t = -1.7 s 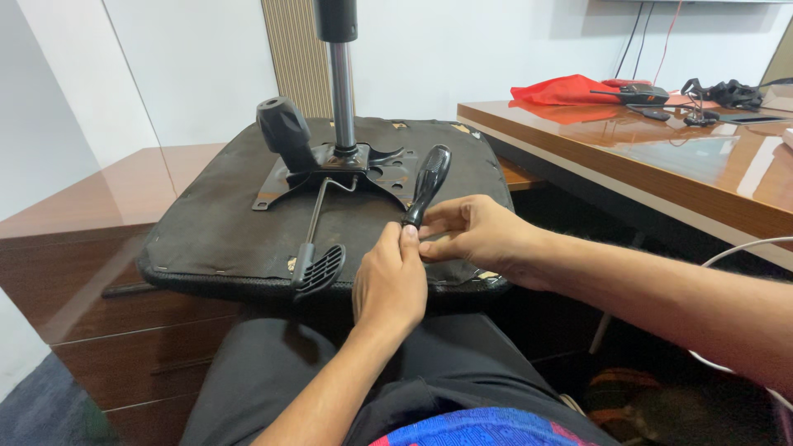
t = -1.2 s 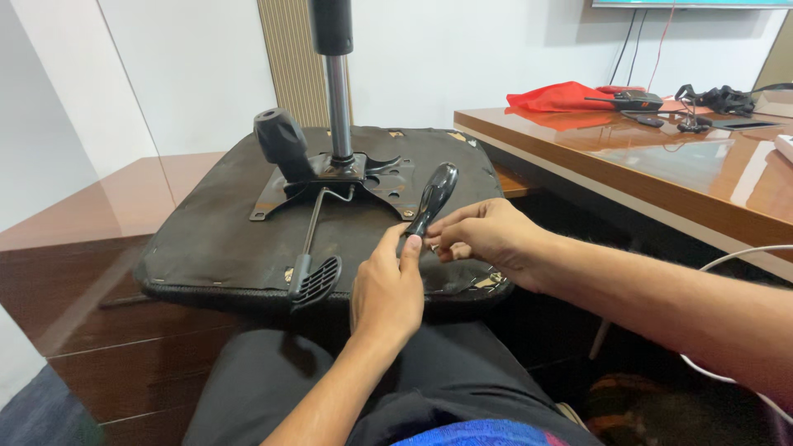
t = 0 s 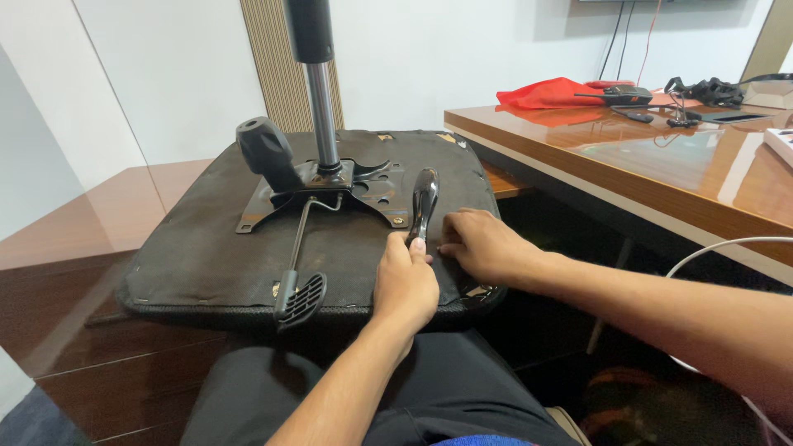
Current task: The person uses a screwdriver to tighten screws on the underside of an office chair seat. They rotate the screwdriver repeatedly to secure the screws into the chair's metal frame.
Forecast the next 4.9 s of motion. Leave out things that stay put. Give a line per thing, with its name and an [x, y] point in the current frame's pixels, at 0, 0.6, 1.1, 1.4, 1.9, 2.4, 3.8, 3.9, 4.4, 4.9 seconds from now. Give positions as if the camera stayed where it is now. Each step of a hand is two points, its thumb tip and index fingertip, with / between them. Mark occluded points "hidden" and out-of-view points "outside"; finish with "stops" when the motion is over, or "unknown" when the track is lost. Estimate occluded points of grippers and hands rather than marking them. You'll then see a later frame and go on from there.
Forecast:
black-handled screwdriver: [419, 230] [426, 230] [432, 231] [447, 226] [462, 219] [439, 220] [463, 233] [464, 237] [426, 252] [420, 273]
small metal screw: [457, 216] [500, 173] [498, 173] [500, 165] hidden hidden hidden hidden hidden hidden
left hand: [416, 240]/[417, 246] [429, 241]/[425, 223] [434, 244]/[428, 226] [451, 239]/[444, 216] [464, 235]/[460, 213] [443, 234]/[438, 214] [430, 321]/[403, 243] [404, 313]/[374, 239] [355, 321]/[338, 236] [334, 325]/[320, 250]
right hand: [444, 250]/[453, 241] [505, 182]/[508, 176] [503, 180]/[503, 175] [507, 169]/[506, 164] [512, 153]/[511, 141] [483, 133]/[485, 136] [435, 213]/[443, 229] [431, 219]/[445, 235] [405, 313]/[424, 257] [399, 324]/[385, 252]

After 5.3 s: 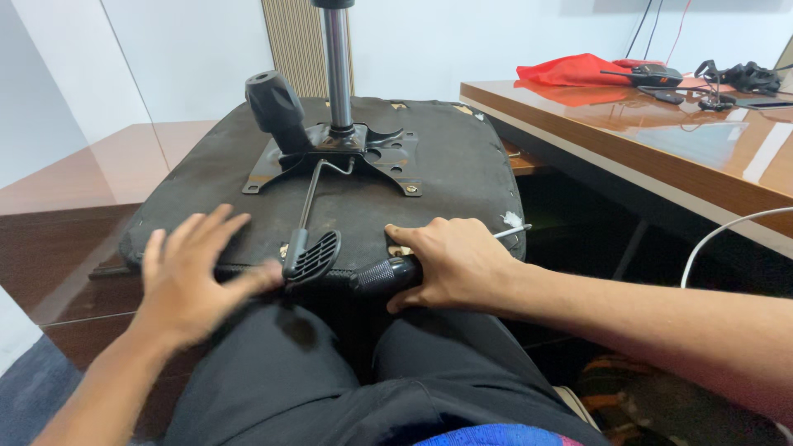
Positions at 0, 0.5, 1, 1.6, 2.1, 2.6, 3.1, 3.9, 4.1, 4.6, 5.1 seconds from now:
black-handled screwdriver: [424, 261] [427, 265] [451, 248] [500, 205] [488, 203] [521, 160] [514, 126] [421, 125] [410, 149] [414, 159] [410, 158]
office chair seat with metal frame and post: [330, 188] [333, 188] [331, 194] [342, 199] stops
left hand: [277, 277]/[240, 216] [196, 225]/[199, 248] [203, 246]/[219, 254] [281, 278]/[288, 303] [301, 273]/[299, 296] [350, 268]/[357, 298] [387, 253]/[428, 276] [378, 253]/[378, 232] [386, 257]/[375, 245] stops
right hand: [395, 314]/[389, 231] [396, 319]/[384, 234] [436, 298]/[401, 228] [487, 258]/[447, 195] [482, 253]/[443, 196] [477, 156]/[503, 177] [492, 87]/[501, 113] [399, 105]/[435, 75] [383, 138]/[422, 82] [388, 157]/[426, 51] [384, 155]/[423, 49]

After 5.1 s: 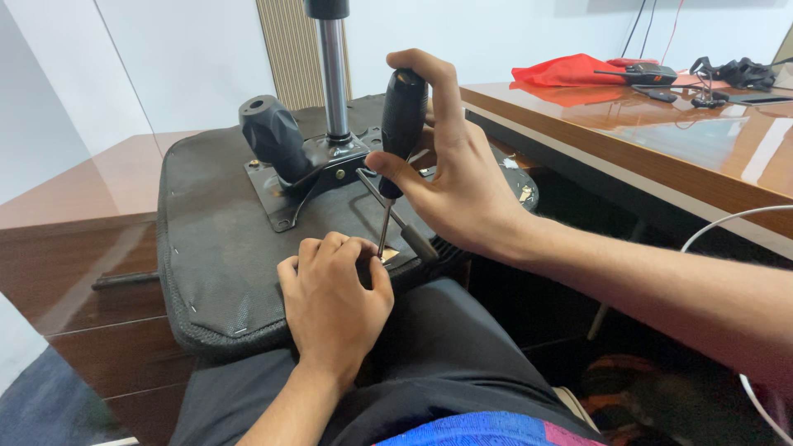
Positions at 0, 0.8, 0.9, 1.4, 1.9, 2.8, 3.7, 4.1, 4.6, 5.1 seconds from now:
black-handled screwdriver: [394, 164] [390, 172] [389, 173] [388, 176] [389, 173] [391, 182] [389, 184] [391, 184] [386, 185] [394, 187]
left hand: [378, 259]/[368, 254] [388, 257]/[372, 259] [387, 258]/[372, 259] [382, 263]/[372, 260] [381, 264]/[368, 259] [380, 264]/[372, 259] [369, 265]/[370, 260] [364, 267]/[371, 260] [375, 264]/[371, 260] [378, 265]/[373, 259]
right hand: [368, 161]/[402, 58] [369, 115]/[378, 83] [370, 115]/[376, 83] [373, 121]/[370, 87] [372, 115]/[378, 88] [370, 112]/[374, 93] [382, 109]/[371, 94] [385, 105]/[377, 90] [385, 111]/[369, 99] [381, 106]/[383, 108]

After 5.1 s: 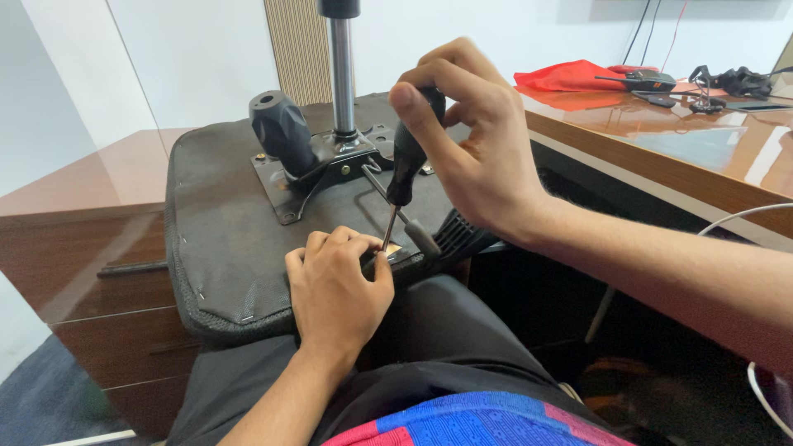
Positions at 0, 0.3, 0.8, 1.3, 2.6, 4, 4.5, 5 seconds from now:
right hand: [395, 95]/[395, 98] [393, 98]/[384, 70] [412, 90]/[392, 81] [401, 107]/[398, 119] [396, 114]/[383, 87] [392, 114]/[385, 68] [415, 104]/[412, 129] [391, 120]/[385, 78]

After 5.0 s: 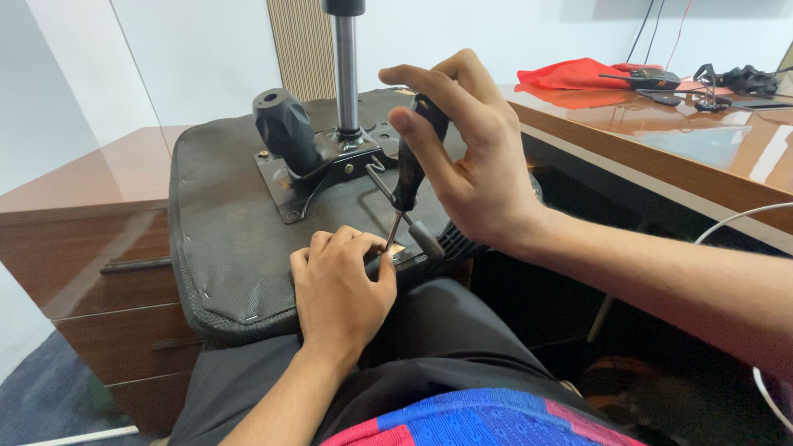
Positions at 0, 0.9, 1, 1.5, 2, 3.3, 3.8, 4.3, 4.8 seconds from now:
right hand: [394, 118]/[388, 76] [409, 106]/[400, 114] [409, 106]/[390, 92] [415, 103]/[405, 73] [415, 101]/[409, 117] [406, 113]/[391, 83] [425, 116]/[408, 123] [398, 121]/[389, 94] [424, 117]/[409, 117]

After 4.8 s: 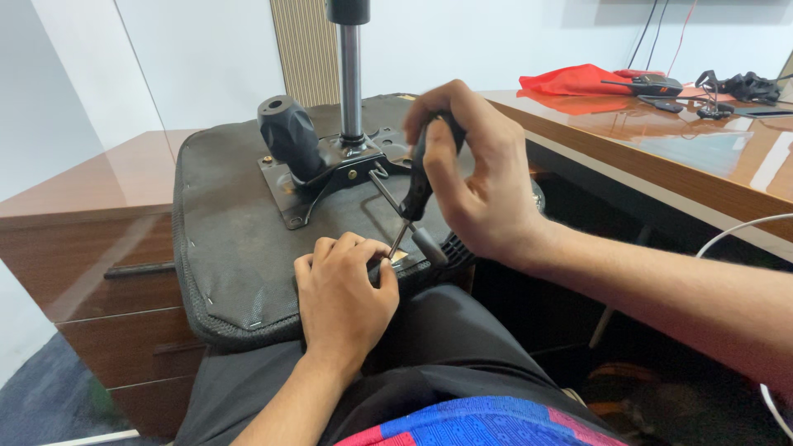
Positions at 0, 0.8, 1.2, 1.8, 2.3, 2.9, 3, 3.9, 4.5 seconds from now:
right hand: [428, 124]/[414, 124] [404, 128]/[404, 77] [429, 129]/[419, 138] [399, 131]/[397, 75] [431, 116]/[425, 132] [402, 124]/[406, 73] [407, 121]/[411, 83] [399, 130]/[392, 88] [431, 131]/[415, 136]

